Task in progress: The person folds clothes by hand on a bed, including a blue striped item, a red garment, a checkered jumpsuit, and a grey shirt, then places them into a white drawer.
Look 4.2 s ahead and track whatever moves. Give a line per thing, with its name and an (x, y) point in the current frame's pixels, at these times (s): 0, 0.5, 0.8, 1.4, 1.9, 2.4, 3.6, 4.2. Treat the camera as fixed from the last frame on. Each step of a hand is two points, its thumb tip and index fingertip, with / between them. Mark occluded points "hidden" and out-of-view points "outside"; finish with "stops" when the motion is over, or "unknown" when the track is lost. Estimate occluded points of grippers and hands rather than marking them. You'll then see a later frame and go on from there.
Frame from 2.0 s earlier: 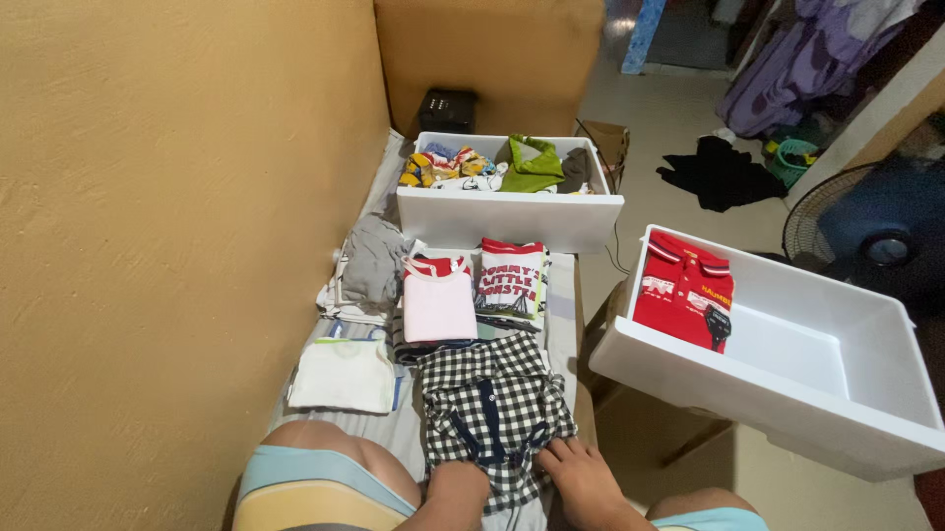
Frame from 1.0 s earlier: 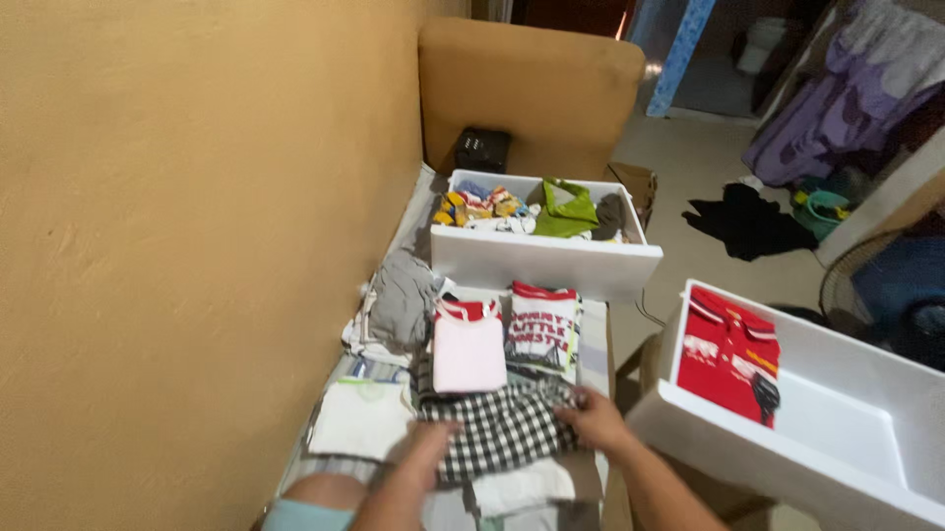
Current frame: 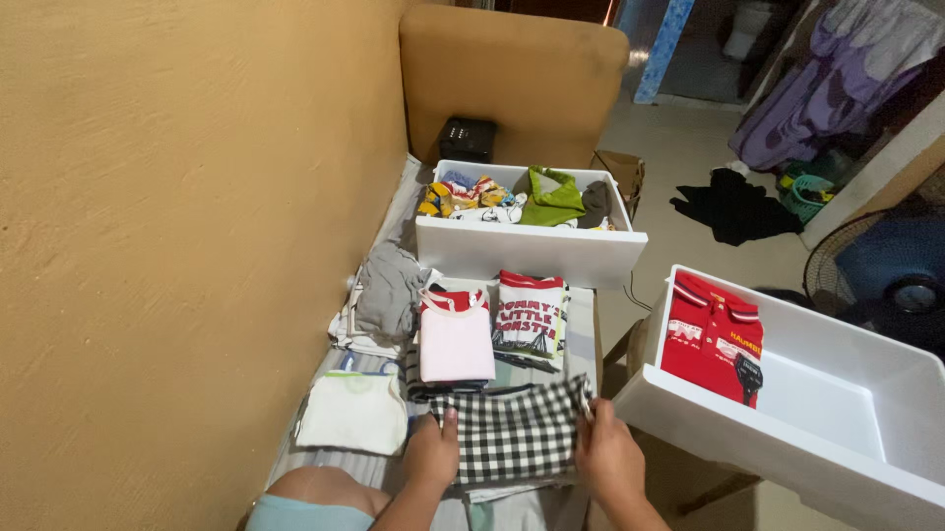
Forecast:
black-and-white checkered jumpsuit: (512, 432) (504, 429) (514, 429) (519, 433) (513, 429) (508, 420) (534, 445) (532, 425)
left hand: (450, 410)/(441, 422) (445, 409)/(428, 408) (508, 431)/(501, 398) (527, 468)/(511, 411) (528, 483)/(525, 429) (515, 459)/(516, 428) (492, 485)/(493, 474) (502, 400)/(486, 407)
right hand: (582, 423)/(595, 410) (581, 425)/(571, 382) (543, 435)/(537, 392) (575, 447)/(581, 477) (557, 448)/(573, 468) (547, 432)/(570, 418) (561, 495)/(554, 484) (571, 420)/(579, 429)

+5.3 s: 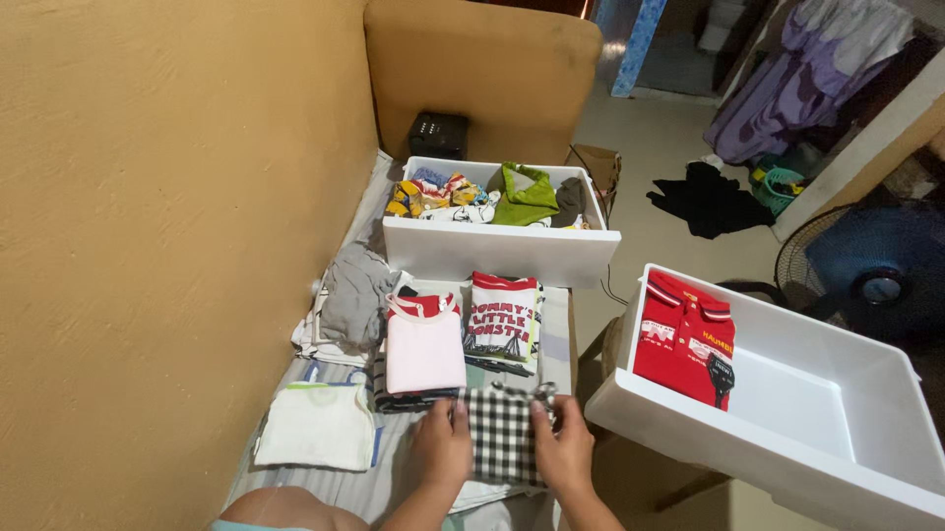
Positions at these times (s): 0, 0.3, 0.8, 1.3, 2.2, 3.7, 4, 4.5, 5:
black-and-white checkered jumpsuit: (502, 435) (506, 427) (509, 428) (500, 381) (449, 364) (427, 344) (419, 329) (419, 352) (419, 352)
grey collared baby onesie: (357, 296) (357, 296) (357, 296) (357, 296) (357, 296) (357, 296) (357, 296) (357, 293) (328, 237)
left hand: (464, 414)/(453, 416) (476, 394)/(464, 384) (493, 474)/(530, 432) (488, 408)/(478, 384) (433, 349)/(420, 313) (431, 350)/(417, 317) (424, 337)/(408, 308) (345, 348)/(346, 346) (294, 265)/(292, 250)
right hand: (531, 408)/(547, 408) (541, 401)/(556, 405) (548, 413)/(556, 418) (518, 406)/(537, 370) (471, 372)/(476, 334) (422, 362)/(434, 323) (412, 358)/(420, 312) (357, 352)/(371, 321) (354, 192)/(347, 176)

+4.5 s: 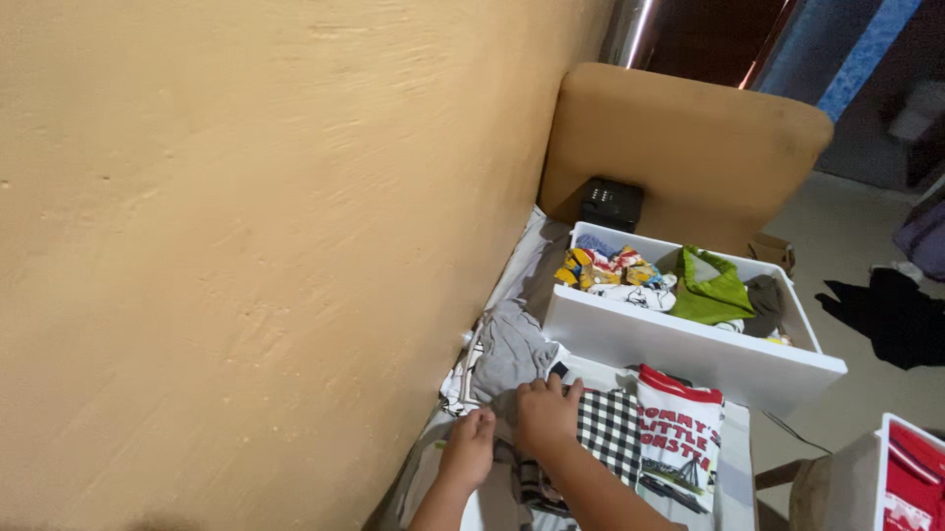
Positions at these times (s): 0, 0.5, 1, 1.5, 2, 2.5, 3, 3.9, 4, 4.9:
grey collared baby onesie: (509, 358) (520, 309) (716, 495) outside outside outside outside (763, 515) outside (742, 488)
left hand: (489, 417)/(486, 411) (483, 333)/(481, 315) (589, 397)/(596, 373) (617, 506)/(617, 499) (600, 496)/(589, 492) outside/(555, 512) outside (660, 399)/(665, 391) (642, 387)/(650, 384) (617, 402)/(641, 375)
right hand: (510, 430)/(527, 398) (582, 278)/(579, 260) outside outside outside outside outside outside outside outside

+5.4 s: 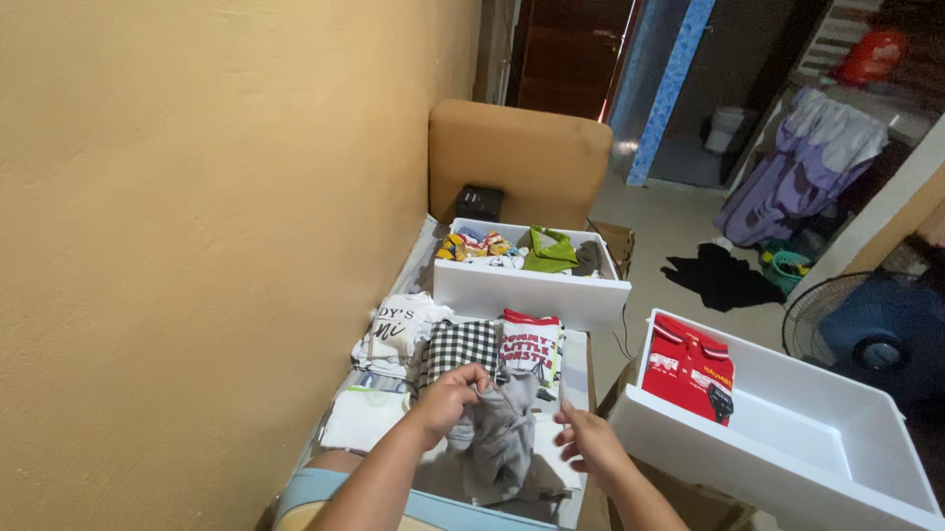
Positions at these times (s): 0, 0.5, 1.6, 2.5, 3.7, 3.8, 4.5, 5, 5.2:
grey collared baby onesie: (498, 431) (488, 425) (501, 429) (498, 412) (502, 430) (508, 429) (498, 348) (506, 303) (510, 313)
left hand: (477, 399)/(481, 392) (460, 404)/(459, 398) (451, 390)/(463, 386) (480, 401)/(478, 390) (467, 417)/(470, 379) (464, 405)/(464, 378) (473, 272)/(476, 263) (426, 239)/(421, 226) (406, 249)/(403, 234)
right hand: (564, 407)/(559, 419) (510, 438)/(501, 429) (546, 385)/(540, 390) (553, 357)/(522, 364) (560, 388)/(551, 378) (559, 387)/(553, 388) (545, 359)/(529, 324) (595, 275)/(593, 237) (630, 265)/(634, 264)

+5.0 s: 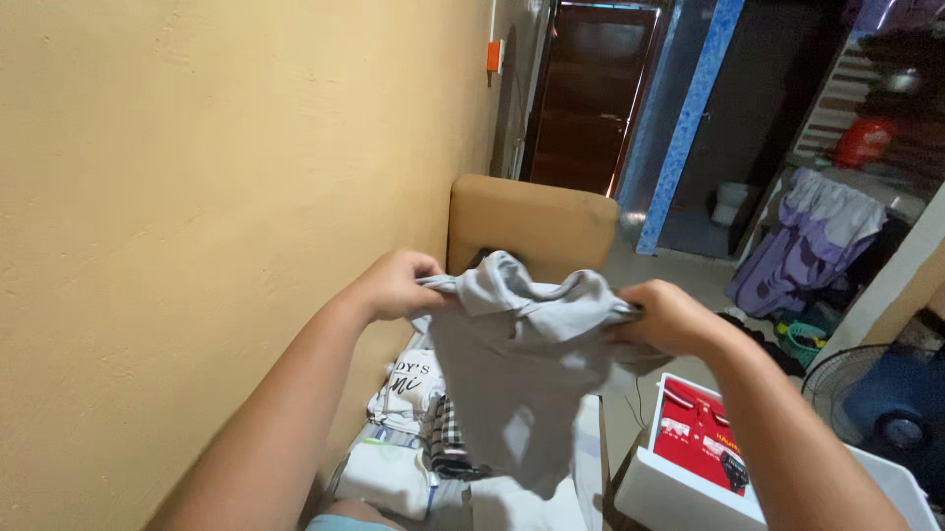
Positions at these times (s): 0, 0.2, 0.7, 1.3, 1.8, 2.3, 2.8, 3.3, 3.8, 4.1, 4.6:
grey collared baby onesie: (520, 369) (524, 378) (532, 430) (514, 462) (516, 459) (521, 434) (522, 428) (508, 436) (518, 439) stops
left hand: (447, 309)/(443, 297) (429, 319)/(426, 304) (433, 359)/(452, 341) (473, 486)/(450, 493) (465, 496)/(466, 471) (455, 470)/(471, 453) (474, 432)/(466, 436) (496, 497)/(485, 496) (495, 507)/(493, 505) (483, 477)/(478, 476) (515, 505)/(491, 517)
right hand: (600, 343)/(597, 307) (632, 334)/(636, 332) (640, 363)/(621, 352) (564, 494)/(576, 496) (585, 501)/(573, 487) (603, 480)/(577, 451) (583, 431)/(571, 429) (568, 518)/(557, 503) (579, 507)/(569, 486) (571, 478)/(576, 461) (556, 522)/(551, 511)

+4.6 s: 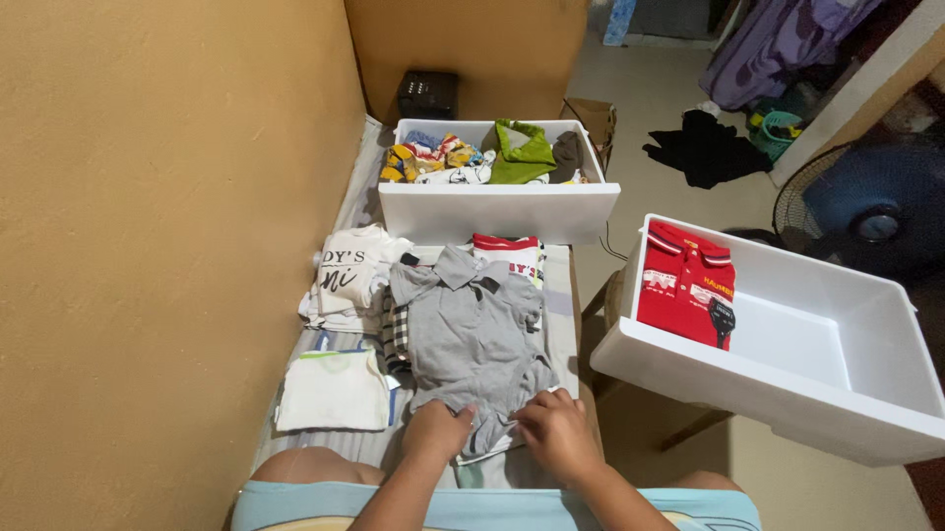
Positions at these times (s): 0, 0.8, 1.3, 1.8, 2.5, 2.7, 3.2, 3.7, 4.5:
left hand: (475, 408)/(450, 421) (495, 411)/(496, 407) (497, 413)/(492, 399) (497, 412)/(492, 399) (481, 406)/(488, 407) (478, 409)/(483, 408) (471, 405)/(473, 404) (469, 409)/(470, 411) (482, 423)/(473, 415)
right hand: (521, 432)/(515, 420) (513, 449)/(519, 421) (523, 428)/(524, 425) (518, 420)/(522, 415) (528, 409)/(539, 401) (528, 412)/(541, 402) (522, 423)/(526, 411) (491, 448)/(472, 429) (483, 438)/(490, 433)

